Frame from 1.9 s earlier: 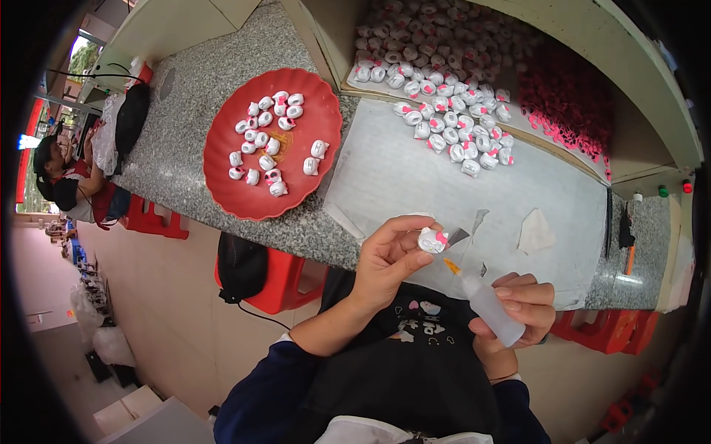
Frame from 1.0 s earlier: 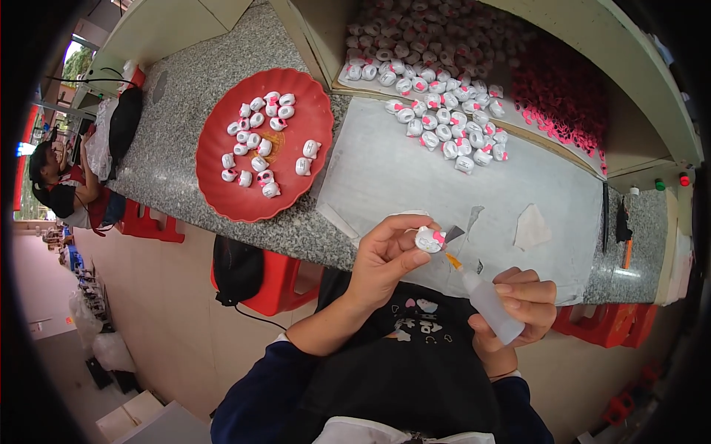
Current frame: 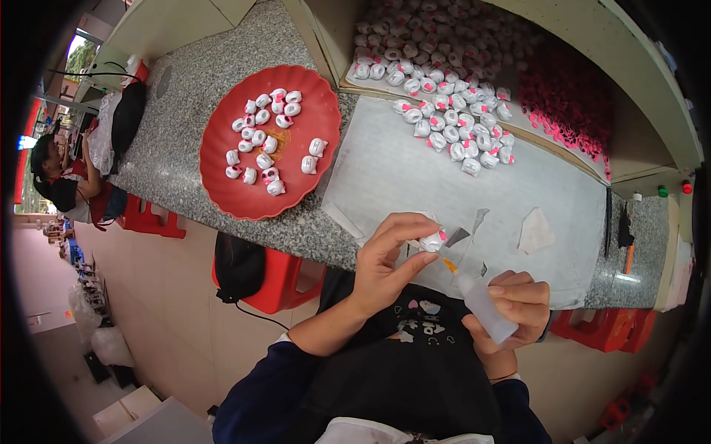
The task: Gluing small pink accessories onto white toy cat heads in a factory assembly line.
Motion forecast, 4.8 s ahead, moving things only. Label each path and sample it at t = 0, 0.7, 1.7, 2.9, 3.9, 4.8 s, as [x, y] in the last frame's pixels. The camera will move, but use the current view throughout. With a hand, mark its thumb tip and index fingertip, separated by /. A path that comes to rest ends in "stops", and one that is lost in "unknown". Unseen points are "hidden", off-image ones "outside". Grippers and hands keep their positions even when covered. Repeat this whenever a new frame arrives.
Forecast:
translucent glue bottle with orange nozzle: [487, 307] [554, 132] [508, 264] [481, 262] [488, 263] [518, 249]
white toy cat head with pink bow: [432, 239] [347, 195] [437, 238] [447, 252] [453, 255] [340, 189]
tiny pink toy sunglasses: hidden hidden [468, 265] [446, 262] hidden hidden
left hand: [431, 259]/[434, 229] [354, 210]/[340, 176] [435, 256]/[434, 226] [436, 264]/[443, 242] [446, 270]/[452, 243] [307, 152]/[300, 126]
right hand: [454, 323]/[499, 304] [537, 137]/[543, 125] [472, 266]/[480, 257] [446, 269]/[457, 233] [456, 264]/[460, 242] [491, 247]/[494, 224]

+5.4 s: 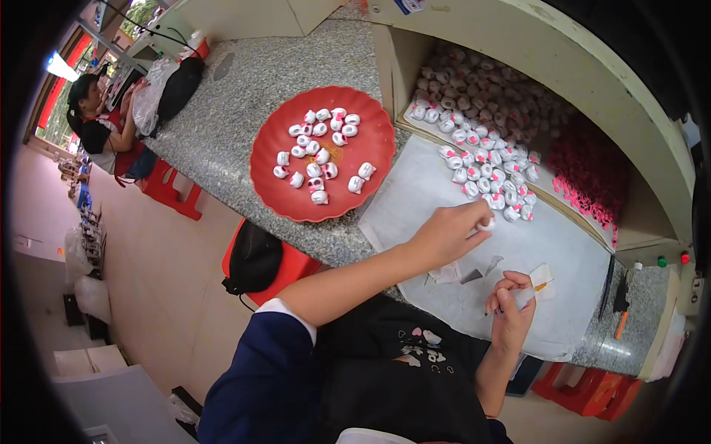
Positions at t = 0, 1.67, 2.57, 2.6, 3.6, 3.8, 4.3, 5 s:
translucent glue bottle with orange nozzle: [519, 297] hidden [493, 338] [493, 339] [548, 275] [573, 205] [561, 234] [499, 302]
white toy cat head with pink bow: [485, 223] [461, 273] [462, 274] [462, 275] [421, 235] [426, 239] [439, 248] [462, 274]
tiny pink toy sunglasses: hidden hidden hidden hidden hidden hidden [533, 217] [457, 295]
left hand: [485, 235]/[485, 220] [453, 290]/[459, 260] [452, 292]/[460, 262] [451, 292]/[460, 262] [414, 252]/[413, 216] [418, 256]/[417, 220] [430, 265]/[433, 231] [448, 289]/[459, 264]

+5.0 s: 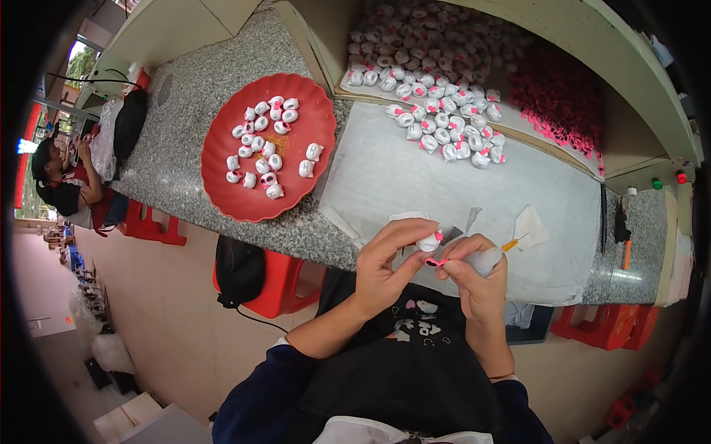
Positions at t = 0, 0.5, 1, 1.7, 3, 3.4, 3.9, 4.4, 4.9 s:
translucent glue bottle with orange nozzle: [484, 260] [478, 255] [474, 257] [473, 260] [518, 241] [521, 279] [494, 305] stops
white toy cat head with pink bow: [429, 240] [429, 243] [437, 254] [436, 256] hidden [261, 129] stops
white toy cat head with pink bow: [449, 152] [449, 152] [449, 152] [449, 152] [443, 200] [427, 229] [428, 234] [427, 235] [433, 236]
left hand: [426, 256]/[430, 228] [427, 259]/[429, 229] [425, 264]/[436, 239] [427, 269]/[431, 242] [441, 210]/[445, 197] [424, 247]/[425, 211] [427, 254]/[424, 216] [426, 255]/[423, 217] [432, 257]/[427, 219]
right hand: [447, 263]/[456, 259] [445, 251]/[461, 239] [437, 266]/[443, 240] [440, 267]/[443, 242] [511, 255]/[516, 238] [510, 295]/[539, 270] [465, 330]/[511, 300] [460, 333]/[506, 306] [461, 333]/[507, 306]

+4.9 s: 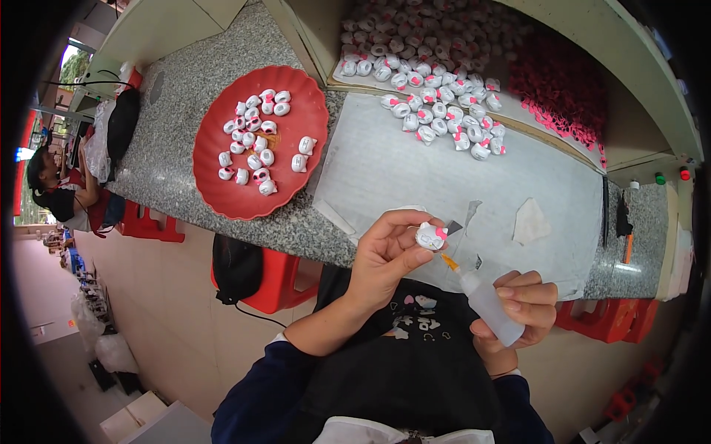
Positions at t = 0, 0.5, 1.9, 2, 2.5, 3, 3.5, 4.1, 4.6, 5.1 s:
translucent glue bottle with orange nozzle: [491, 309] [485, 309] [540, 197] [516, 230] [481, 253] [474, 260] [485, 260] [466, 241] [497, 242] [542, 258]
white toy cat head with pink bow: [431, 235] [430, 240] [403, 210] [408, 215] [427, 239] [432, 252] [441, 252] [408, 222] hidden hidden
white toy cat head with pink bow: [425, 134] [425, 134] [425, 134] [425, 134] [425, 134] [425, 134] [425, 134] [425, 134] [426, 169] [426, 216]
tiny pink toy sunglasses: hidden hidden [493, 186] [467, 226] [429, 248] hidden hidden hidden hidden hidden
left hand: [431, 255]/[425, 216] [429, 259]/[427, 229] [404, 229]/[394, 195] [409, 236]/[399, 202] [421, 254]/[423, 231] [420, 264]/[428, 236] [429, 263]/[440, 236] [408, 232]/[410, 208] [418, 140]/[427, 127] [422, 234]/[427, 196]
right hand: [460, 336]/[508, 308] [454, 335]/[501, 306] [506, 188]/[511, 186] [479, 228]/[488, 224] [443, 248]/[448, 245] [429, 268]/[439, 232] [441, 265]/[450, 237] [431, 248]/[438, 213] [486, 254]/[487, 225] [536, 268]/[550, 248]

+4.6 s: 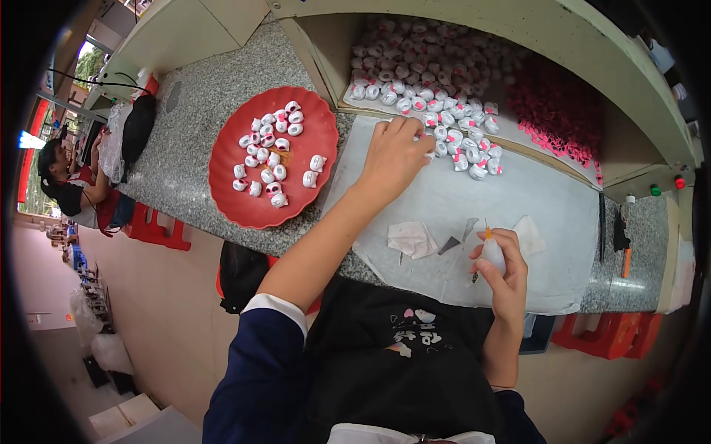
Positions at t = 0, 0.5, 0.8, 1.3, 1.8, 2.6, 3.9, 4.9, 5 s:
translucent glue bottle with orange nozzle: [492, 254] [533, 265] [494, 302] [476, 309] [480, 308] [473, 304] [543, 121] [488, 259] [485, 259]
white toy cat head with pink bow: [427, 187] [425, 228] [421, 236] [423, 239] [421, 239] [428, 241] [400, 218] [439, 252] [436, 251]
tiny pink toy sunglasses: hidden hidden hidden hidden hidden hidden [521, 125] [440, 259] [433, 259]
left hand: [421, 160]/[429, 147] [421, 244]/[427, 210] [420, 251]/[421, 218] [422, 257]/[418, 220] [419, 256]/[418, 219] [428, 259]/[428, 228] [400, 237]/[391, 203] [434, 269]/[438, 242] [433, 267]/[436, 237]
right hand: [482, 265]/[484, 238] [526, 274]/[541, 257] [468, 318]/[514, 296] [443, 321]/[491, 303] [448, 319]/[495, 304] [441, 317]/[489, 300] [524, 122]/[529, 117] [449, 261]/[459, 253] [451, 260]/[463, 249]

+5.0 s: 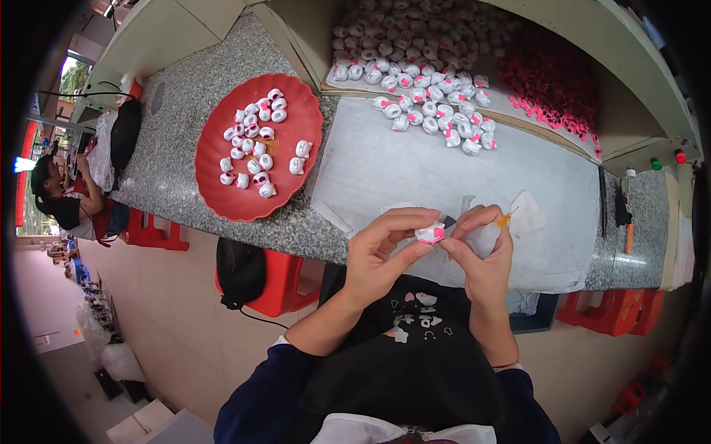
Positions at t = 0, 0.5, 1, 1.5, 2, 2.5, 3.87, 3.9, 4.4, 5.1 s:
translucent glue bottle with orange nozzle: [483, 239] [477, 248] [476, 247] [473, 235] [488, 226] [541, 235] [490, 296] [490, 296] [487, 295] [539, 143]
white toy cat head with pink bow: [430, 233] [440, 249] [440, 242] [434, 232] hidden hidden hidden hidden hidden hidden
white toy cat head with pink bow: [400, 123] [400, 123] [400, 123] [400, 123] [411, 157] [423, 201] [425, 230] [426, 230] [426, 234] [385, 201]
left hand: [428, 250]/[429, 218] [428, 261]/[437, 237] [429, 257]/[434, 230] [426, 244]/[429, 228] [403, 131]/[404, 111] [419, 213]/[421, 185] [425, 248]/[421, 211] [426, 248]/[422, 212] [428, 252]/[425, 221] [385, 217]/[376, 181]
right hand: [447, 242]/[459, 229] [437, 266]/[448, 235] [440, 255]/[445, 230] [440, 242]/[440, 214] [479, 237]/[487, 201] [540, 247]/[549, 223] [461, 310]/[507, 291] [460, 312]/[506, 291] [451, 310]/[500, 292] [527, 149]/[535, 134]

